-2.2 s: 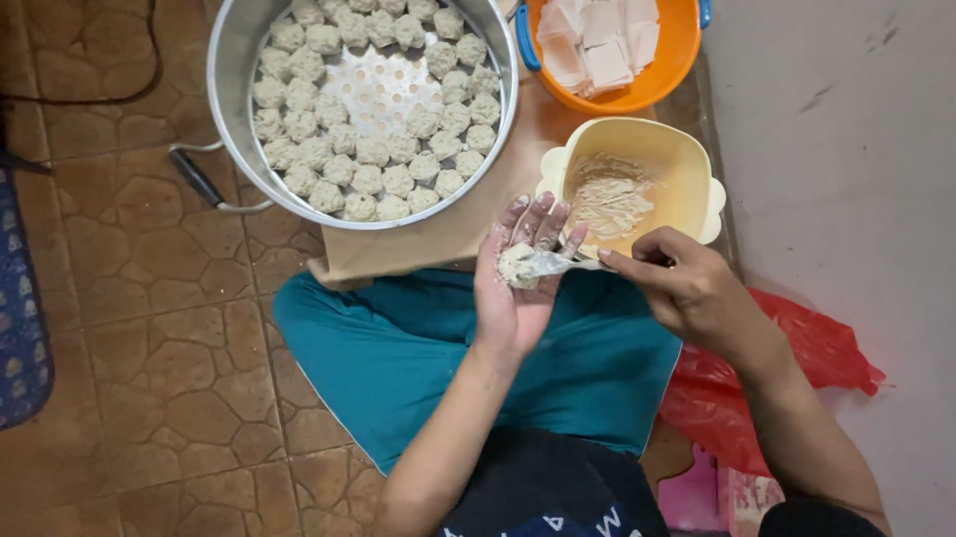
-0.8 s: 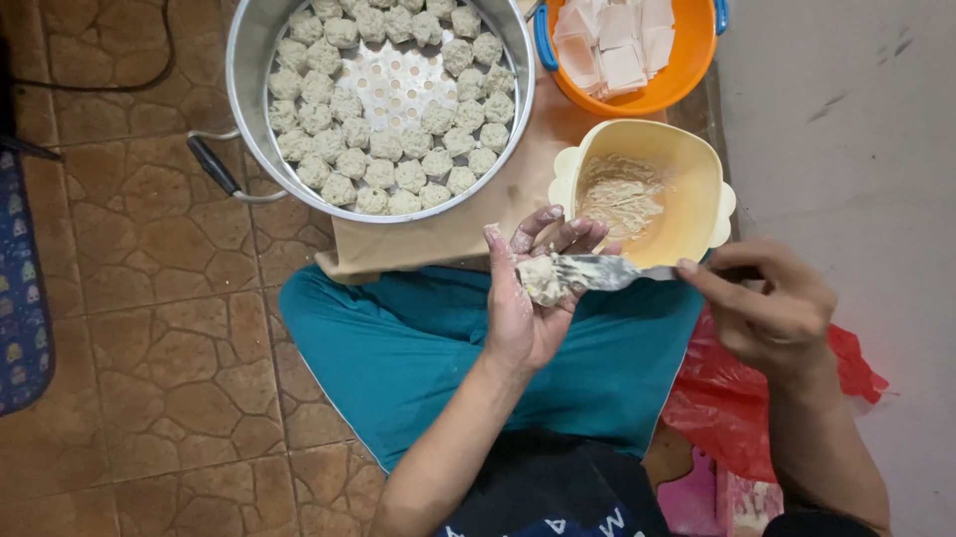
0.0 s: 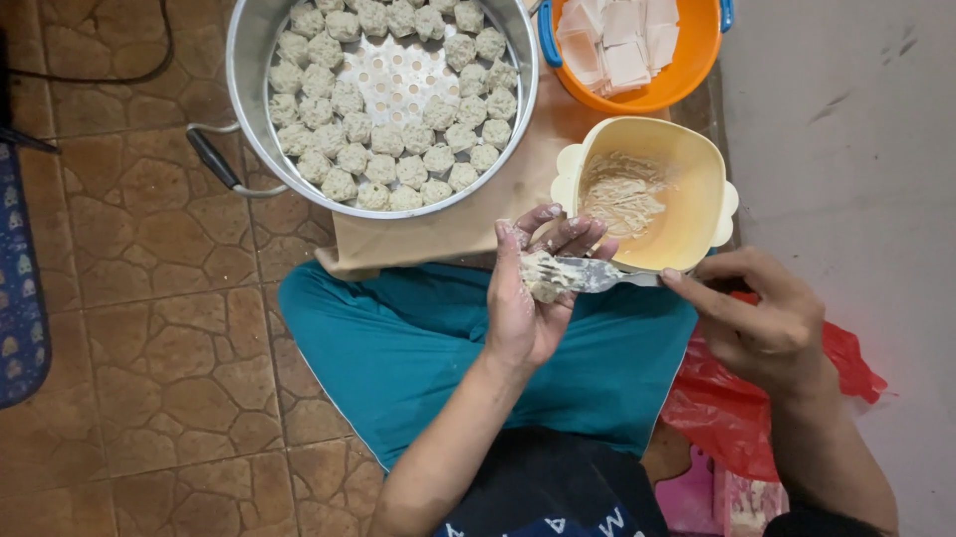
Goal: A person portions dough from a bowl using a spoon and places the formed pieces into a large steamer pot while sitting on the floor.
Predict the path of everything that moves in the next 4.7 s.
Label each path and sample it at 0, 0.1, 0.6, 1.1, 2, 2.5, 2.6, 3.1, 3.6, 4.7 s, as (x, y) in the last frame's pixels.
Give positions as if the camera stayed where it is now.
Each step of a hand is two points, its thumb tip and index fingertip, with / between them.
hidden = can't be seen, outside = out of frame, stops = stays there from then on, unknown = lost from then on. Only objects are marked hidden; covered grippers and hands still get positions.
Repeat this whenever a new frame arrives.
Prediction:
metal fork: (630, 277) (636, 276) (617, 287) (648, 278) (648, 285) (645, 275) (635, 269) (633, 286) (626, 268) (630, 284)
left hand: (501, 225)/(552, 213) (500, 224)/(552, 212) (494, 224)/(541, 208) (473, 237)/(538, 183) (522, 243)/(511, 209) (515, 217)/(561, 188) (522, 224)/(552, 193) (497, 228)/(522, 214) (491, 229)/(531, 216) (529, 235)/(526, 203)
right hand: (701, 282)/(672, 275) (708, 279)/(675, 275) (688, 298)/(655, 287) (727, 279)/(686, 275) (735, 290)/(688, 287) (729, 264)/(684, 268) (723, 264)/(677, 263) (723, 291)/(672, 285) (727, 290)/(671, 270) (720, 295)/(673, 285)

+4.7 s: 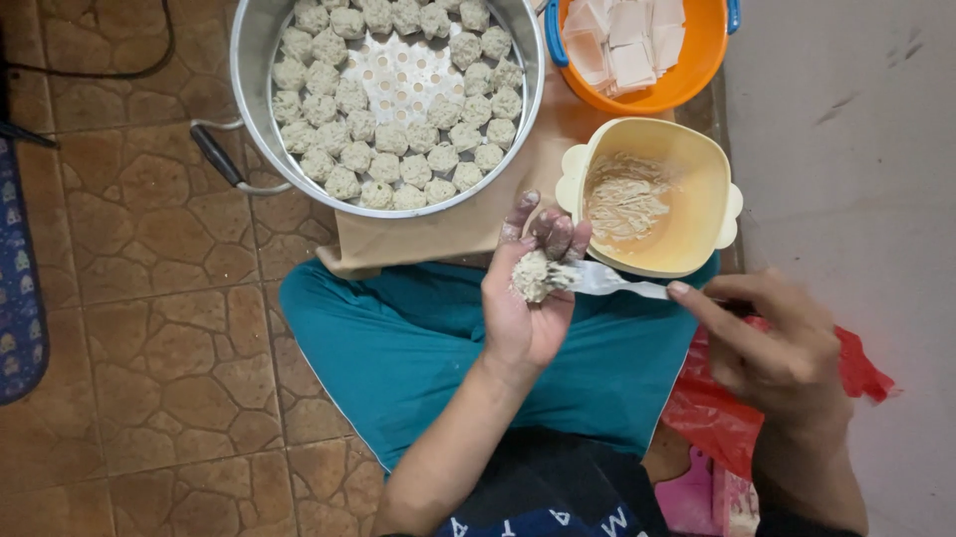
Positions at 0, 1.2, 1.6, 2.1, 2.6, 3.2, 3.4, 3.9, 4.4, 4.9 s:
metal fork: (636, 286) (705, 216) (652, 214) (653, 234) (704, 236) (662, 211) (680, 226) (645, 223) (680, 206) (647, 225)
pale dough ball: (533, 276) (534, 257) (547, 257) (553, 257) stops
left hand: (534, 236)/(532, 203) (511, 214)/(531, 200) (532, 221)/(545, 208) (543, 223)/(552, 212) (546, 226)/(556, 215) (546, 230)/(556, 216) (545, 232)/(557, 218) (546, 231)/(557, 218) (543, 227)/(555, 215) (531, 228)/(555, 213)
right hand: (726, 298)/(680, 288) (762, 229)/(745, 229) (682, 223)/(660, 218) (707, 233)/(673, 229) (743, 213)/(759, 226) (702, 208)/(701, 213) (715, 222)/(725, 230) (677, 215)/(666, 217) (715, 205)/(711, 203) (672, 220)/(668, 220)

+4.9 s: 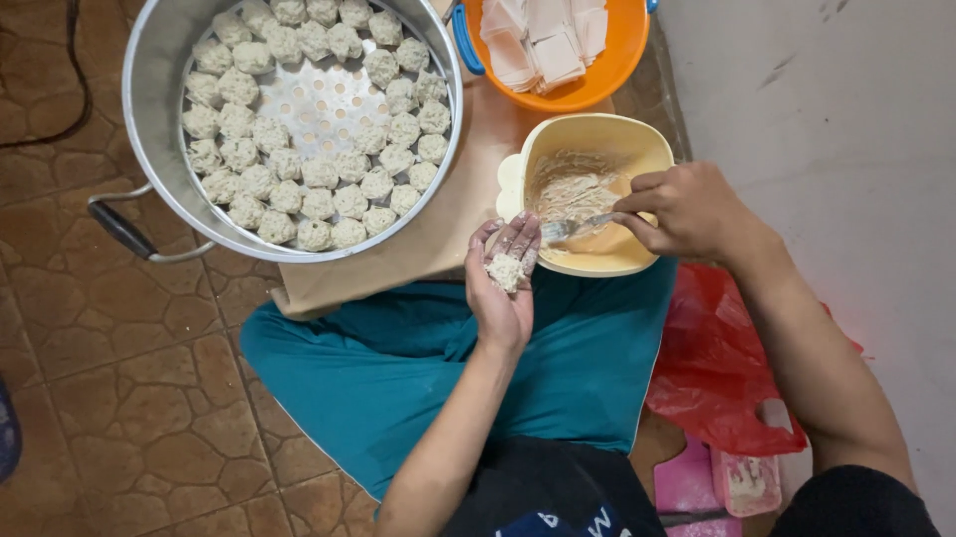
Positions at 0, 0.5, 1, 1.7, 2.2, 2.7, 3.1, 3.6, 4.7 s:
metal fork: (595, 222) (647, 238) (592, 221) (621, 243) (554, 294) (585, 294) (563, 294) (611, 292) (573, 298)
pale dough ball: (505, 272) (504, 274) (507, 274) (496, 278) (484, 303) (489, 312) (491, 315) (486, 310) (480, 316)
left hand: (476, 243)/(498, 223) (478, 243)/(499, 229) (478, 246)/(499, 230) (468, 244)/(492, 223) (449, 258)/(482, 241) (455, 263)/(485, 247) (468, 266)/(500, 249) (460, 263)/(485, 250) (473, 284)/(478, 236)
right hand: (617, 215)/(615, 213) (672, 219)/(700, 233) (619, 213)/(612, 217) (665, 253)/(649, 248) (585, 294)/(569, 278) (619, 289)/(609, 274) (599, 284)/(591, 277) (653, 277)/(645, 269) (623, 287)/(606, 282)

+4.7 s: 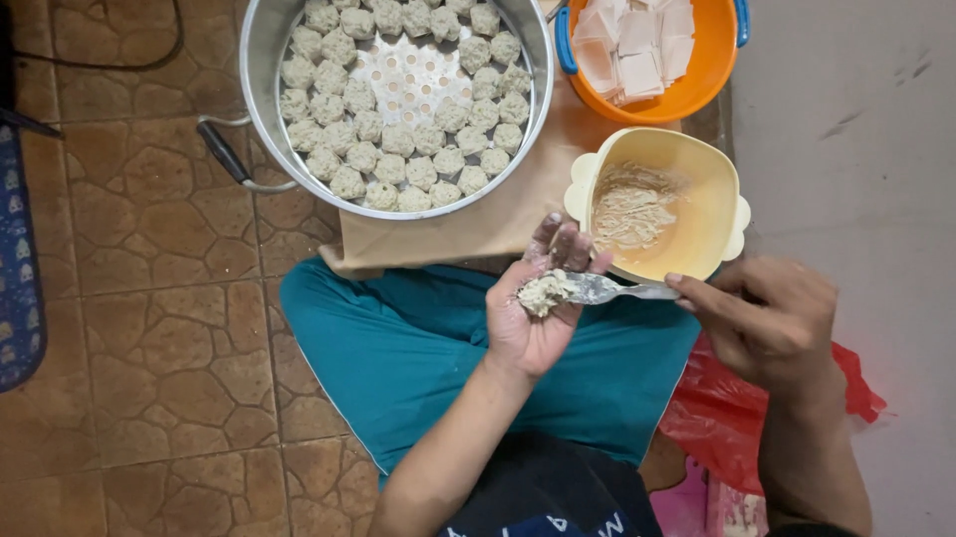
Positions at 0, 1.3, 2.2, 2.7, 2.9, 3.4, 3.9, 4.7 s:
left hand: (542, 262)/(554, 218) (532, 259)/(544, 213) (531, 256)/(540, 211) (472, 248)/(554, 204) (509, 220)/(590, 212) (526, 239)/(542, 215) (465, 228)/(553, 201) (532, 240)/(542, 208)
right hand: (688, 288)/(675, 279) (668, 310)/(658, 292) (706, 304)/(686, 289) (726, 306)/(682, 296) (729, 288)/(690, 292) (702, 305)/(663, 293) (724, 295)/(682, 293) (718, 302)/(686, 289)

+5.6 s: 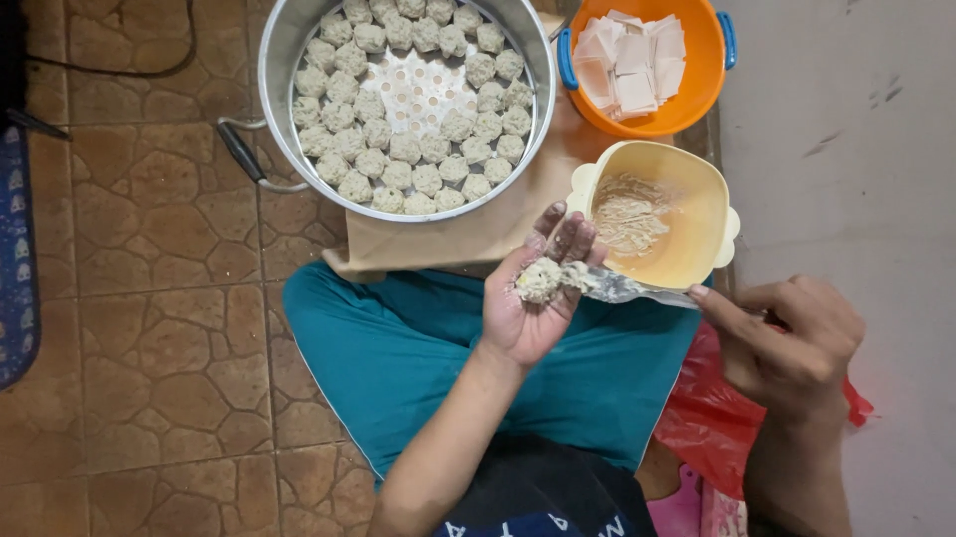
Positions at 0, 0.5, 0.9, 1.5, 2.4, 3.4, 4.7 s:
metal fork: (657, 295) (639, 295) (632, 301) (622, 300) (658, 291) (674, 244) (664, 243)
pale dough ball: (538, 280) (539, 282) (538, 284) (534, 279) (536, 281) (522, 270) (474, 252)
left hand: (537, 243)/(559, 209) (529, 241)/(553, 211) (498, 230)/(553, 214) (517, 233)/(547, 217) (537, 250)/(552, 211) (488, 223)/(529, 202) (421, 222)/(460, 195)
right hand: (748, 291)/(697, 292) (729, 311)/(681, 295) (718, 308)/(675, 300) (690, 305)/(662, 295) (747, 297)/(703, 291) (692, 260)/(692, 251) (468, 278)/(430, 224)

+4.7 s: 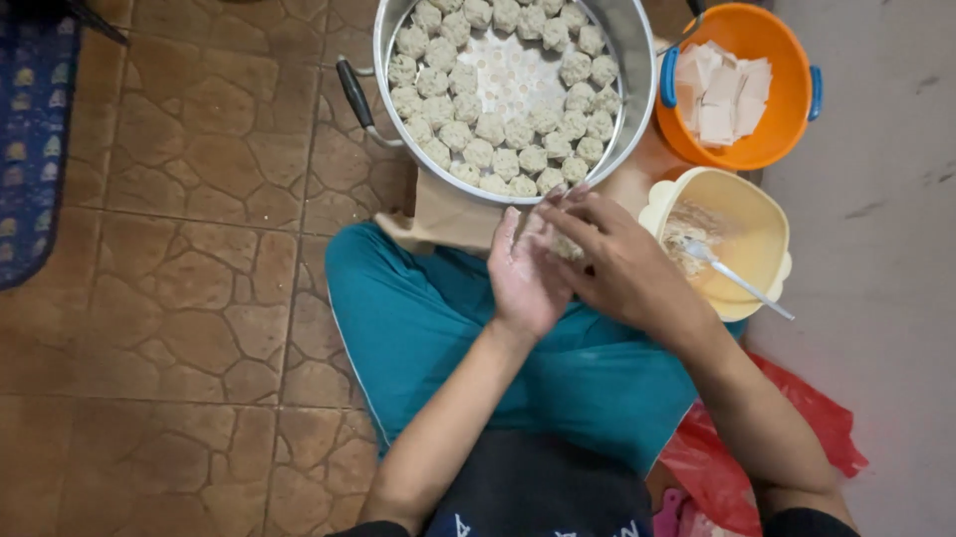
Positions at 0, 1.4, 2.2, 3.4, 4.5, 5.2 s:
metal fork: (732, 276) (732, 276) (732, 276) (735, 268) (707, 263) (758, 240)
pale dough ball: (562, 242) (550, 97) stops
left hand: (511, 203)/(559, 184) (503, 128)/(503, 121) (506, 127)/(507, 117) (626, 212)/(640, 211) (642, 262)/(658, 264) (646, 259)/(663, 258)
right hand: (552, 265)/(534, 206) (574, 106)/(540, 94) (707, 139)/(684, 118) (748, 241)/(748, 220) (724, 275)/(706, 265) (772, 270)/(768, 268)

